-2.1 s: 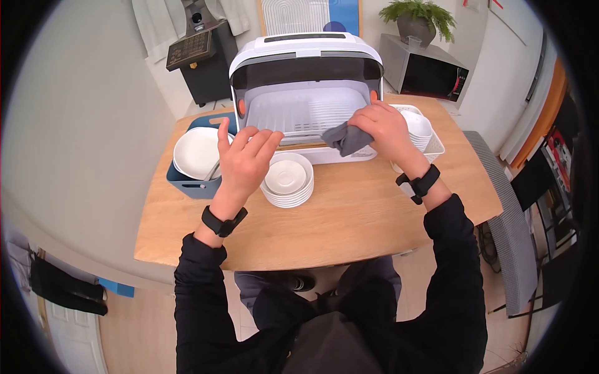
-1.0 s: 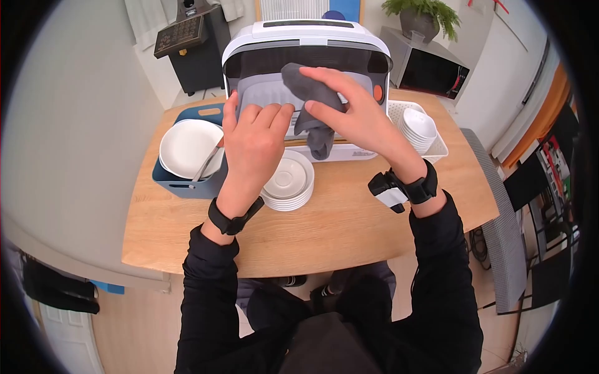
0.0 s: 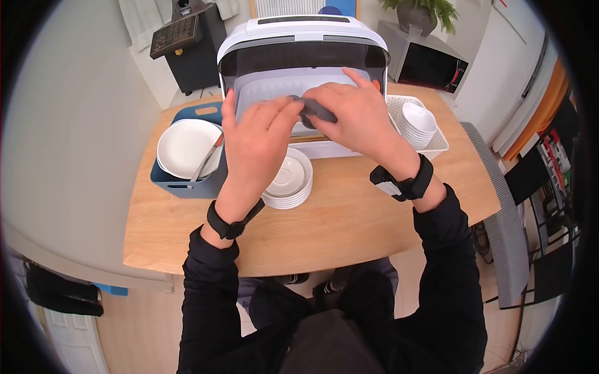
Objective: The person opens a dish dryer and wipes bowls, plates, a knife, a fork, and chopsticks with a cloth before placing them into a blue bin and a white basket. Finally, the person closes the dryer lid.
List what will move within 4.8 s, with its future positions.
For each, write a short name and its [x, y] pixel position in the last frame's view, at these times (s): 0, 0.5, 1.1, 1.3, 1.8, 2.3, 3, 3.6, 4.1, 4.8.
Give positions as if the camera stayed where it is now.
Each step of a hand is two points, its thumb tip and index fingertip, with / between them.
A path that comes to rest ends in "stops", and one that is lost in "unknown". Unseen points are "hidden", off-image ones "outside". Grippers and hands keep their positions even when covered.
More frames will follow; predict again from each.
gray cloth: [315, 110] [317, 106] [317, 121] [314, 129] [318, 124] [343, 110] [311, 113] [330, 131] [318, 121] [356, 130]
metal fork: hidden [351, 67] [350, 79] [345, 83] [347, 81] [302, 114] [262, 101] [284, 101] [271, 94] [195, 93]
left hand: [284, 113]/[292, 106] [291, 123]/[290, 118] [274, 120]/[278, 119] [275, 119]/[280, 118] [297, 128]/[290, 127] [282, 126]/[281, 127] [276, 117]/[281, 115] [274, 104]/[270, 103] [290, 108]/[281, 112] [195, 79]/[196, 86]
right hand: [312, 114]/[309, 97] [326, 81]/[323, 66] [321, 91]/[319, 75] [319, 99]/[313, 83] [327, 87]/[321, 78] [359, 76]/[352, 68] [302, 138]/[295, 97] [320, 136]/[316, 116] [302, 135]/[305, 108] [346, 130]/[351, 99]

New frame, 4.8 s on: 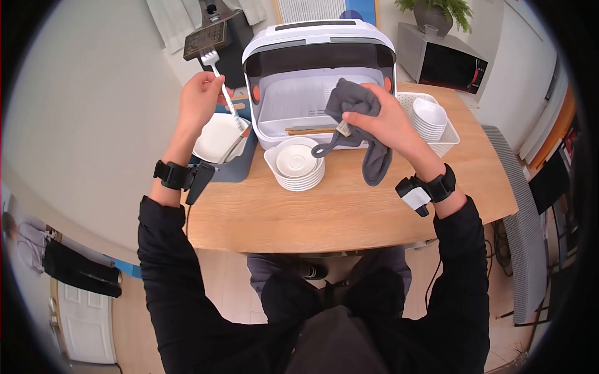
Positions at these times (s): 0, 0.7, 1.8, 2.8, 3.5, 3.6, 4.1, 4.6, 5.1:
gray cloth: [356, 117] [381, 116] [390, 118] [396, 119] [395, 120] [395, 119] [394, 117] [344, 92] [336, 117]
metal fork: [223, 89] [235, 129] [234, 143] [234, 136] stops
pair of wooden chopsticks: hidden hidden hidden hidden [346, 128] [346, 128] [341, 123] [331, 92] [322, 107]
left hand: [222, 76]/[223, 82] [233, 126]/[227, 132] [250, 115]/[245, 116] [320, 124]/[323, 124] [321, 129]/[318, 127] [321, 130]/[319, 127] [320, 123]/[317, 122] [327, 99]/[326, 96] [315, 112]/[318, 106]
right hand: [345, 115]/[352, 91] [369, 114]/[379, 92] [389, 88]/[399, 82] [402, 115]/[404, 92] [401, 117]/[402, 93] unknown

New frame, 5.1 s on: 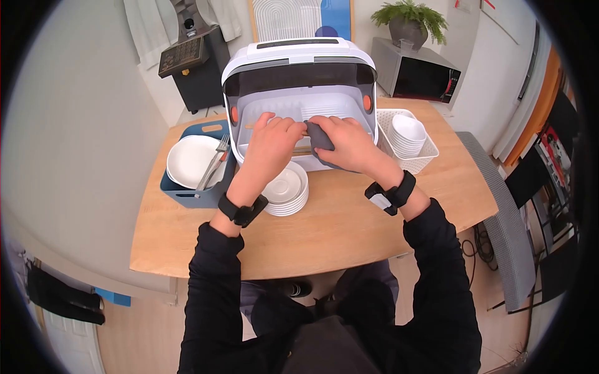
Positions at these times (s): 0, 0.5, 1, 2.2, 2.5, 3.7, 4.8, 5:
gray cloth: [320, 140] [315, 131] [310, 124] [316, 122] [329, 117] [321, 120] [311, 127] [315, 128]
pair of wooden chopsticks: [306, 131] [293, 131] [280, 128] [291, 121] [295, 116] [280, 118] [320, 89] [324, 84]
left hand: [300, 136]/[303, 130] [273, 136]/[278, 129] [264, 135]/[263, 126] [282, 123]/[276, 122] [273, 120]/[268, 118] [274, 123]/[270, 115] [293, 129]/[293, 123] [302, 135]/[302, 130]
right hand: [321, 151]/[313, 123] [318, 141]/[308, 121] [313, 134]/[303, 113] [318, 132]/[306, 110] [329, 123]/[322, 106] [320, 131]/[306, 108] [306, 102]/[311, 91] [308, 105]/[314, 90]

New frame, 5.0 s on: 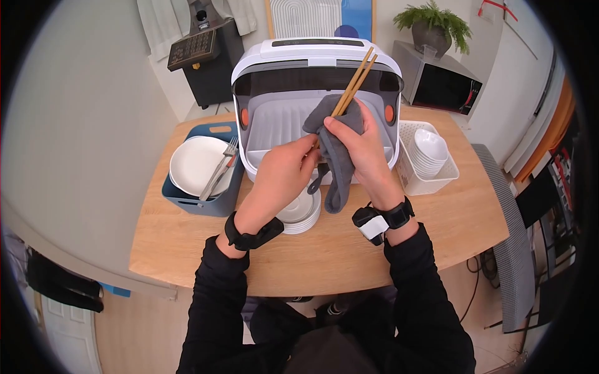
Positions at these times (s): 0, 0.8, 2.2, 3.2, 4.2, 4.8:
gray cloth: [334, 145] [325, 145] [371, 135] stops
pair of wooden chopsticks: [348, 94] [307, 137] [310, 130] [192, 152] [212, 159] [214, 165]
left hand: [319, 152]/[319, 146] [295, 147]/[304, 126] [260, 128]/[264, 120] [158, 166]/[159, 162] [195, 169]/[194, 169] [207, 175]/[201, 171]
right hand: [329, 118]/[335, 99] [327, 151]/[316, 130] [363, 143]/[357, 122] [368, 141]/[363, 117] stops

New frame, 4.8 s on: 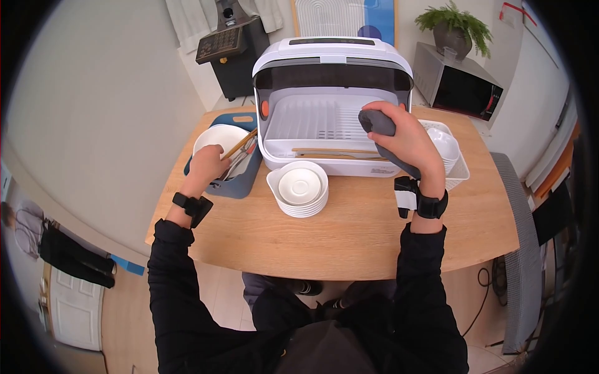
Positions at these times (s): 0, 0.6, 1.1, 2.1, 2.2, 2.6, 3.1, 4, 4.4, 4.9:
gray cloth: [379, 124] [390, 122] [388, 122] [386, 114] [380, 109] [351, 127] [372, 124] [358, 128] [333, 121] [346, 119]
metal table knife: [335, 155] [335, 155] [349, 155] [343, 132] [346, 124] [336, 111] [318, 111] [332, 87] [337, 73] [323, 74]
left hand: [227, 159]/[222, 155] [321, 154]/[320, 153] [316, 153]/[318, 152] [301, 133]/[311, 127] [304, 132]/[317, 120] [313, 130]/[327, 116] [277, 117]/[292, 109] [288, 112]/[298, 101] [317, 131]/[321, 115] [311, 130]/[314, 122]
right hand: [372, 136]/[368, 111] [381, 132]/[379, 105] [381, 132]/[378, 105] [376, 121]/[378, 92] [368, 118]/[372, 86] [348, 137]/[339, 111] [362, 135]/[356, 109] [380, 89]/[369, 87] [335, 107]/[336, 95] [339, 116]/[344, 102]

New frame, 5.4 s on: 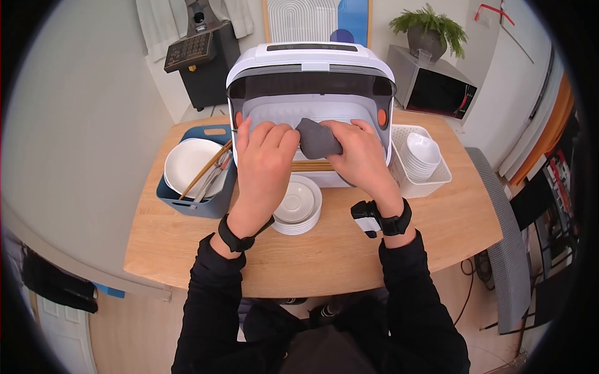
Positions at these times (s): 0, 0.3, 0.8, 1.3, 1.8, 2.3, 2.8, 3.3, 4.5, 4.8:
gray cloth: [318, 139] [331, 138] [349, 132] [352, 127] [323, 140] [341, 146] [323, 142] [359, 132] [368, 152] [368, 153]
metal table knife: [298, 132] [302, 136] [295, 133] [289, 110] [285, 119] [278, 129] [325, 93] [294, 162] [213, 165] [213, 167]
left hand: [287, 143]/[293, 137] [279, 141]/[287, 141] [271, 134]/[284, 131] [276, 123]/[280, 119] [289, 115]/[302, 123] [279, 131]/[287, 143] [302, 154]/[304, 159] [270, 187]/[269, 192] [213, 160]/[206, 168] [209, 166]/[205, 173]
right hand: [333, 151]/[321, 128] [345, 146]/[330, 123] [359, 141]/[348, 119] [357, 135]/[353, 111] [332, 152]/[329, 130] [340, 129]/[331, 126] [319, 122]/[320, 119] [359, 111]/[361, 104] [365, 137]/[367, 131] [365, 137]/[367, 132]

